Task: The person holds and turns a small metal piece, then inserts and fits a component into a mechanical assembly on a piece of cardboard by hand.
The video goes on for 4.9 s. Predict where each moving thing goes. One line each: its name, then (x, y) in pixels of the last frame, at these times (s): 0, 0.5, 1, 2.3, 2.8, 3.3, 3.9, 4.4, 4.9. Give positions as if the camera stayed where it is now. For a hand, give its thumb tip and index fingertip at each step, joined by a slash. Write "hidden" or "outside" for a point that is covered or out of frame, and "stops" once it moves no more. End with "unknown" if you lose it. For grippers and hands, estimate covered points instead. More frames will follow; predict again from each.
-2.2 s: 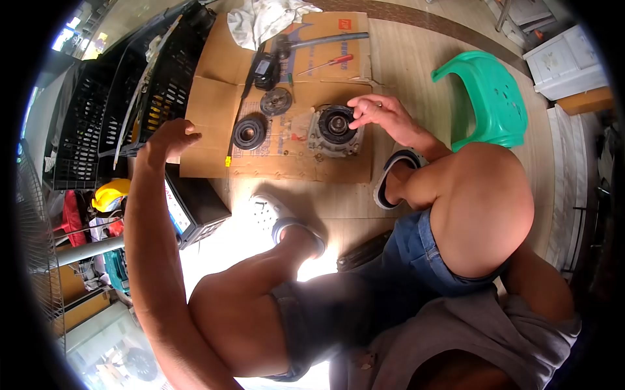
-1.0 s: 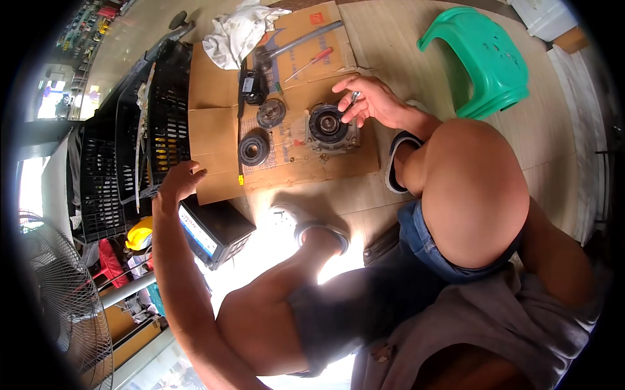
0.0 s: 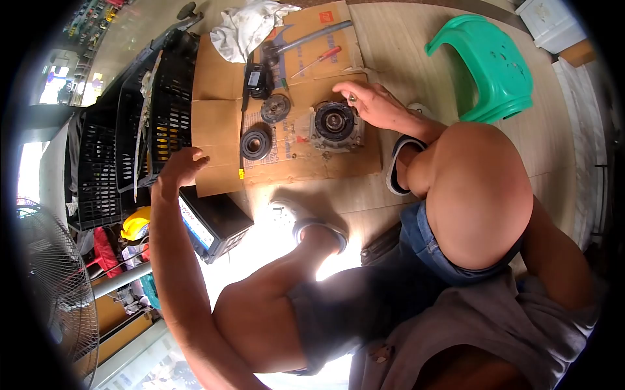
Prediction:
small silver socket bit: (352, 98) hidden hidden hidden (344, 104) (365, 94) (362, 93) (366, 103) (366, 103)
right hand: (354, 103)/(336, 89) (346, 102)/(341, 89) (352, 83)/(347, 89) (347, 93)/(337, 76) (346, 102)/(345, 105) (361, 75)/(350, 80) (355, 101)/(361, 90) (354, 105)/(379, 104) (355, 105)/(379, 104)

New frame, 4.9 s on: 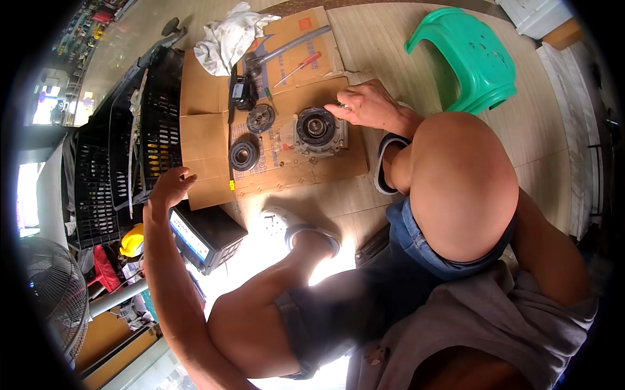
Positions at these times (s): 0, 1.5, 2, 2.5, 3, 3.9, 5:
small silver socket bit: (343, 106) (349, 89) (340, 93) (317, 87) (318, 91) (319, 98) hidden
left hand: (194, 178)/(186, 173) (203, 166)/(196, 162) (202, 163)/(195, 158) (202, 164)/(193, 159) (215, 165)/(206, 156) (217, 157)/(209, 153) (215, 170)/(208, 156)
right hand: (332, 109)/(356, 106) (335, 96)/(334, 88) (332, 97)/(325, 88) (315, 96)/(307, 78) (312, 78)/(307, 90) (310, 88)/(303, 96) (312, 95)/(312, 97)

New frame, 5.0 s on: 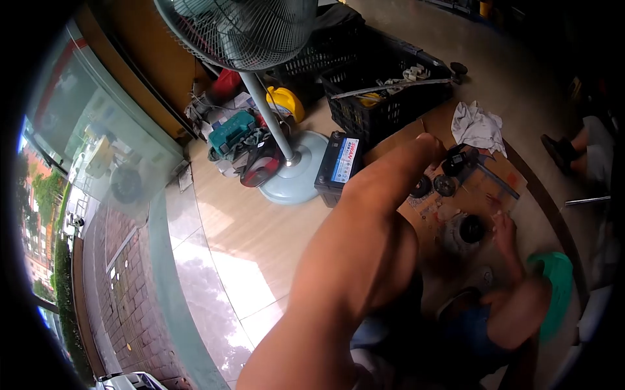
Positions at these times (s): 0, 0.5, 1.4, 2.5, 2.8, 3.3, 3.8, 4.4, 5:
left hand: (425, 171)/(428, 162) (438, 174)/(440, 167) (443, 165)/(440, 155) (439, 166)/(438, 158) (441, 168)/(439, 158) (436, 168)/(434, 158) stops
right hand: (497, 215)/(494, 216) (499, 215)/(489, 215) (497, 208)/(498, 212) (507, 207)/(496, 208) (494, 206)/(497, 206) (505, 208)/(498, 206) (498, 209)/(493, 210) (495, 207)/(495, 209) (493, 208)/(494, 207)

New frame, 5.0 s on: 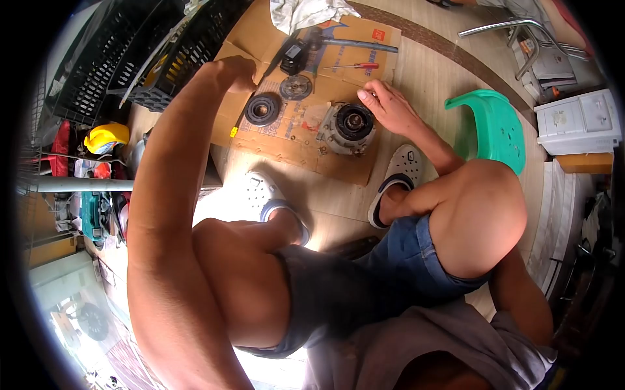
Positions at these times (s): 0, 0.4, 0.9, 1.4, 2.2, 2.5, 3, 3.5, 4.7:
small silver socket bit: hidden (384, 101) (381, 105) (379, 108) (381, 89) (377, 102) (381, 93) hidden hidden
right hand: (364, 92)/(366, 86) (382, 82)/(370, 90) (369, 84)/(369, 89) (380, 78)/(374, 101) (372, 91)/(371, 92) (371, 98)/(364, 94) (388, 78)/(372, 86) (377, 84)/(369, 85) (382, 87)/(376, 95)

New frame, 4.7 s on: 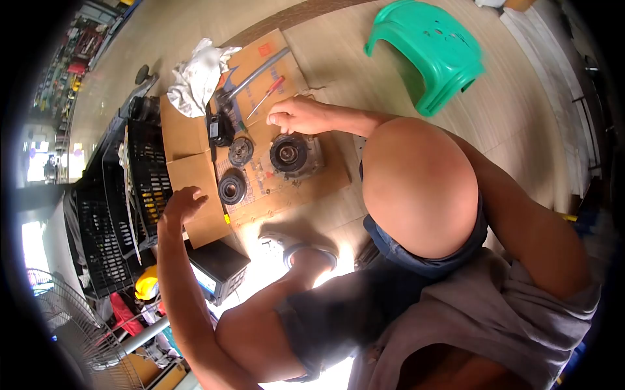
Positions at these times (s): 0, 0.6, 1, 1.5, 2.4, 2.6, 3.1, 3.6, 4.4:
right hand: (269, 121)/(276, 126) (266, 127)/(272, 124) (266, 116)/(273, 125) (272, 105)/(271, 113) (273, 100)/(273, 110) (260, 120)/(271, 117) (270, 105)/(269, 113) (264, 128)/(278, 124) (265, 122)/(275, 121)

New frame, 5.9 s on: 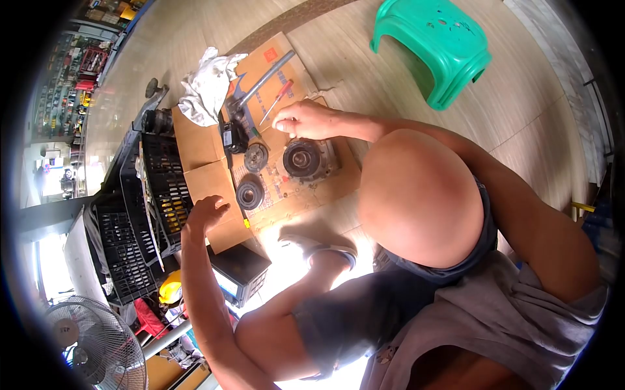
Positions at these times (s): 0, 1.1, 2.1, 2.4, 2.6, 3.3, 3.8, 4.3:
small silver socket bit: (291, 121) hidden (286, 125) (291, 112) (298, 118) (297, 131) (303, 142) (297, 154)
left hand: (228, 206)/(219, 198) (227, 207)/(220, 200) (228, 209)/(219, 201) (227, 209)/(218, 202) (225, 209)/(217, 201) (221, 217)/(212, 210) (221, 205)/(212, 198) (220, 191)/(214, 185)
right hand: (277, 129)/(279, 126) (272, 136)/(286, 132) (290, 123)/(280, 124) (296, 112)/(286, 109) (302, 118)/(296, 115) (300, 135)/(298, 131) (313, 142)/(300, 145) (303, 152)/(294, 152)

